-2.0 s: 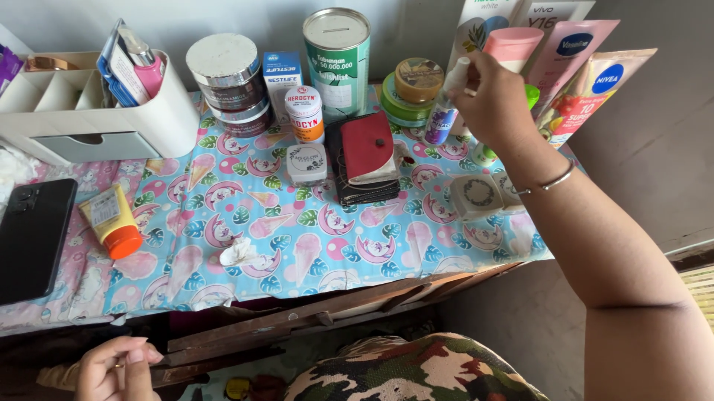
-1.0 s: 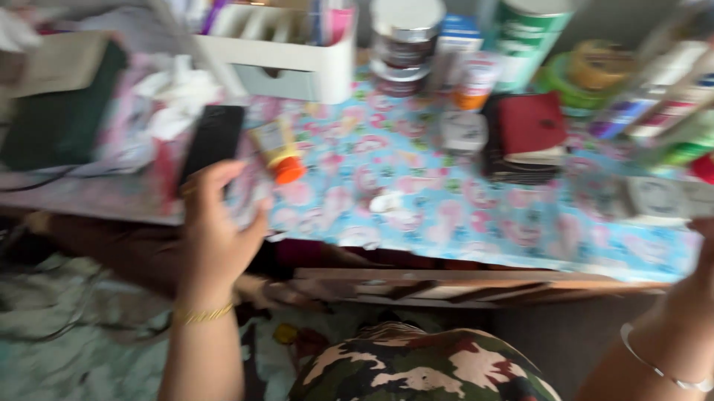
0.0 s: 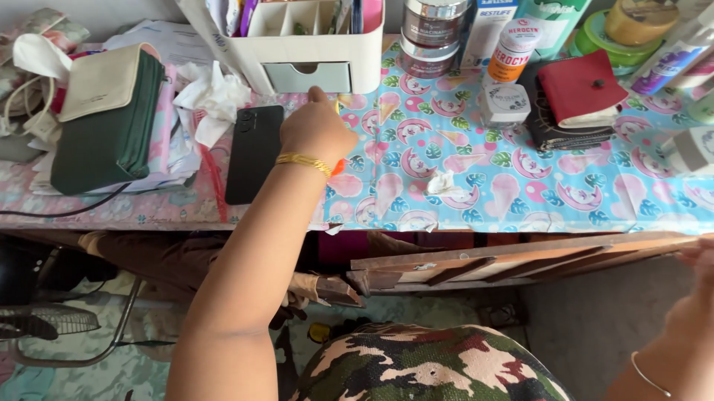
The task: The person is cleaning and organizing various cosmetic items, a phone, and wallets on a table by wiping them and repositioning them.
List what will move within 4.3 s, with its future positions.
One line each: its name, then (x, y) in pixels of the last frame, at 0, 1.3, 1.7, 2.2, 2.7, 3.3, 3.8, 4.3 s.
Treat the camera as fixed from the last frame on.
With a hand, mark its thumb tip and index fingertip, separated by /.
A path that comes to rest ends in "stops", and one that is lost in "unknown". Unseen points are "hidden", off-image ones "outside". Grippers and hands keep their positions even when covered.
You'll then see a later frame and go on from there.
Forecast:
yellow sunscreen tube with orange cap: (336, 159) (392, 145) (367, 159) (342, 174) (311, 193) (342, 186) (366, 180) (387, 173)
square clear cream jar with white lid: outside outside outside outside outside outside outside (698, 119)
square clear cream jar with white wreath lid: outside outside outside outside outside outside (681, 170) (666, 147)
left hand: (344, 130)/(315, 102) (365, 133)/(382, 123) (339, 154)/(332, 137) (306, 173)/(310, 162) (277, 176)/(282, 165) (296, 171)/(309, 166) (320, 173)/(329, 169) (341, 171)/(338, 164)
right hand: (711, 252)/(692, 243) (400, 191)/(396, 191) (533, 178)/(539, 151) outside outside outside (700, 193)/outside (676, 169)/(682, 123)

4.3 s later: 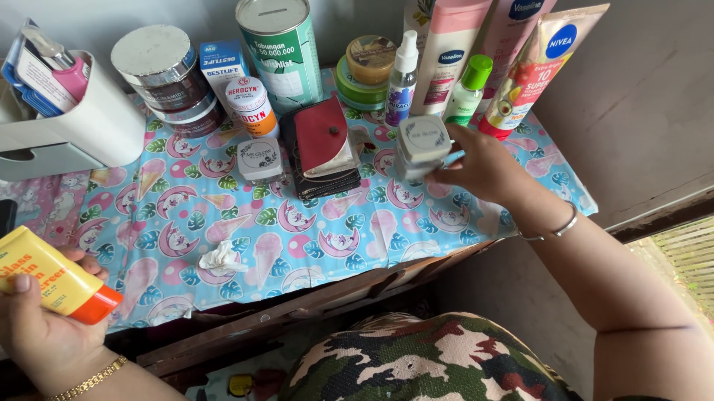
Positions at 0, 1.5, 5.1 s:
yellow sunscreen tube with orange cap: (54, 278) (51, 304) (492, 129)
square clear cream jar with white lid: (424, 139) (399, 105) (399, 105)
square clear cream jar with white wreath lid: (414, 166) (397, 129) (397, 129)
left hand: (28, 277)/(58, 256) (72, 274)/(27, 272) outside
right hand: (431, 183)/(430, 139) (474, 223)/(473, 182) (532, 163)/(540, 160)

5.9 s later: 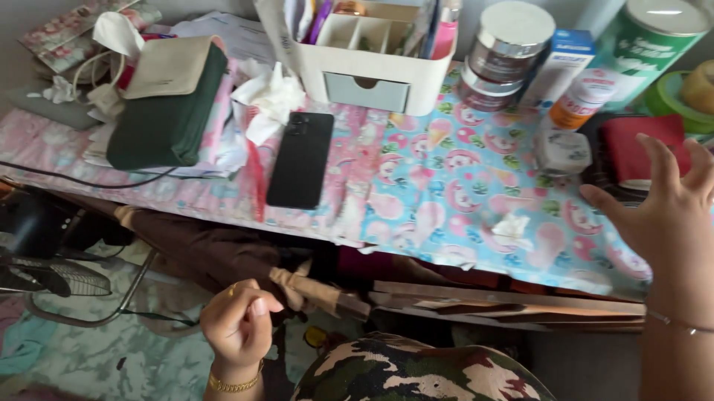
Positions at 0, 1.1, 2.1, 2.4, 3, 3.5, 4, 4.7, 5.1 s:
square clear cream jar with silver-white lid: (561, 153) (561, 153) (561, 153) (565, 140) (395, 137) (335, 159) (348, 160) (339, 124) (287, 135)
stacked red and black wallets: (636, 154) (627, 158) (343, 139) stops
left hand: (259, 297)/(278, 310) (265, 220)/(258, 205) (297, 176)/(272, 131) (299, 174)/(270, 134) (300, 174)/(272, 136) (303, 171)/(275, 141) (308, 177)/(273, 146) (302, 180)/(272, 150) (301, 179)/(273, 151)
right hand: (585, 194)/(644, 138) (603, 200)/(645, 168) (415, 165)/(465, 117) (537, 149)/(597, 125) (400, 161)/(419, 115) (363, 175)/(361, 116) (383, 168)/(375, 118) (355, 152)/(355, 101) (301, 158)/(315, 120)

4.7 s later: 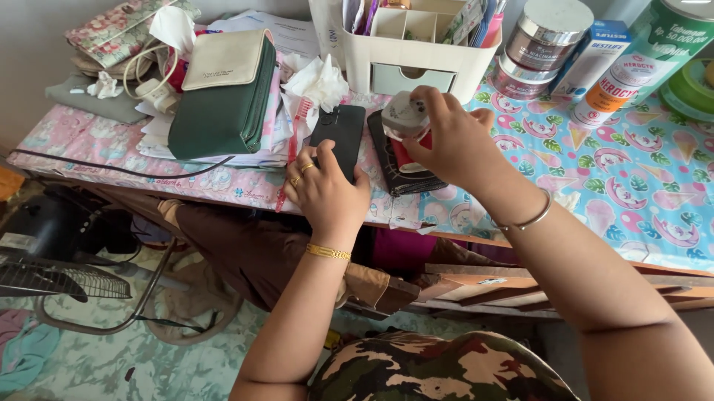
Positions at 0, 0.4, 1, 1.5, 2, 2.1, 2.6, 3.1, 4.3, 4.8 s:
square clear cream jar with silver-white lid: (406, 117) (368, 126) (465, 103) (453, 113) (476, 101) (476, 101) (476, 101) (476, 101) hidden hidden
white and orange Herocyn bottle: (612, 90) (612, 90) (612, 90) (612, 90) (612, 90) (620, 89) (538, 106) (451, 130) (469, 100) (469, 100)
green coin bank tin: (667, 45) (667, 45) (667, 45) (667, 45) (667, 45) (667, 45) (667, 45) (667, 45) (666, 83) (493, 162)
left hand: (353, 176)/(329, 146) (352, 174)/(330, 147) (410, 177)/(410, 153) (434, 181)/(435, 133) (412, 172)/(427, 137) (410, 169)/(427, 137) (423, 170)/(418, 134) (429, 173)/(422, 136) (435, 164)/(424, 141) (442, 172)/(425, 142)
right hand: (412, 145)/(415, 96) (371, 150)/(383, 114) (452, 123)/(479, 92) (451, 139)/(468, 103) (626, 84)/(682, 57) (608, 93)/(660, 71) (527, 126)/(553, 79) (451, 153)/(464, 114) (662, 101)/outside (503, 194)/(553, 95)

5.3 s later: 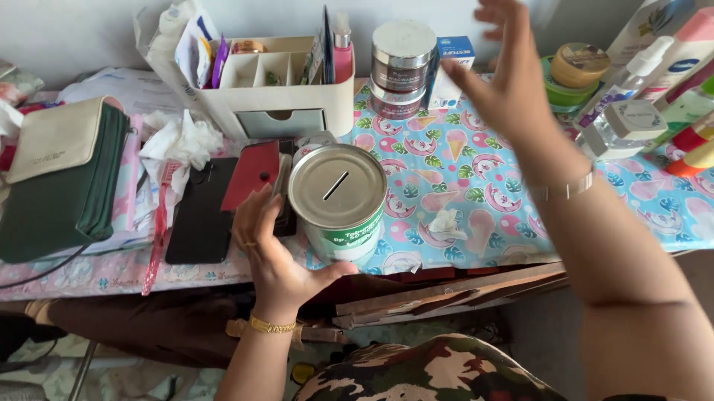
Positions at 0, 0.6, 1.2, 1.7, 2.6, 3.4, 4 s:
blue and white Bestlife box: (448, 71) (465, 78) (349, 119) (365, 123) stops
stacked dark jars with silver lids: (400, 69) (400, 69) (400, 69) (400, 69) (404, 68) (440, 51) (30, 223)
left hand: (355, 271)/(276, 199) (355, 262)/(285, 203) (343, 264)/(284, 206) (342, 258)/(291, 211) (346, 261)/(286, 213) (269, 291)/(249, 231) (134, 295)/(98, 289)
right hand: (443, 63)/(487, 6) (463, 86)/(480, 49) (358, 138)/(352, 91) (389, 101)/(389, 60) (395, 109)/(425, 38) (445, 75)/(438, 19) (89, 281)/(79, 136)

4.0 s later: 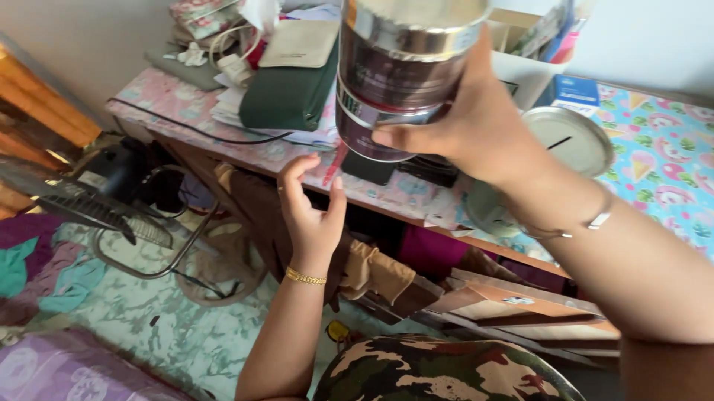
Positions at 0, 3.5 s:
stacked dark jars with silver lids: (399, 72) (309, 106)
left hand: (333, 180)/(317, 163) (312, 307)/(314, 331)
right hand: (379, 138)/(429, 25) outside/(697, 291)

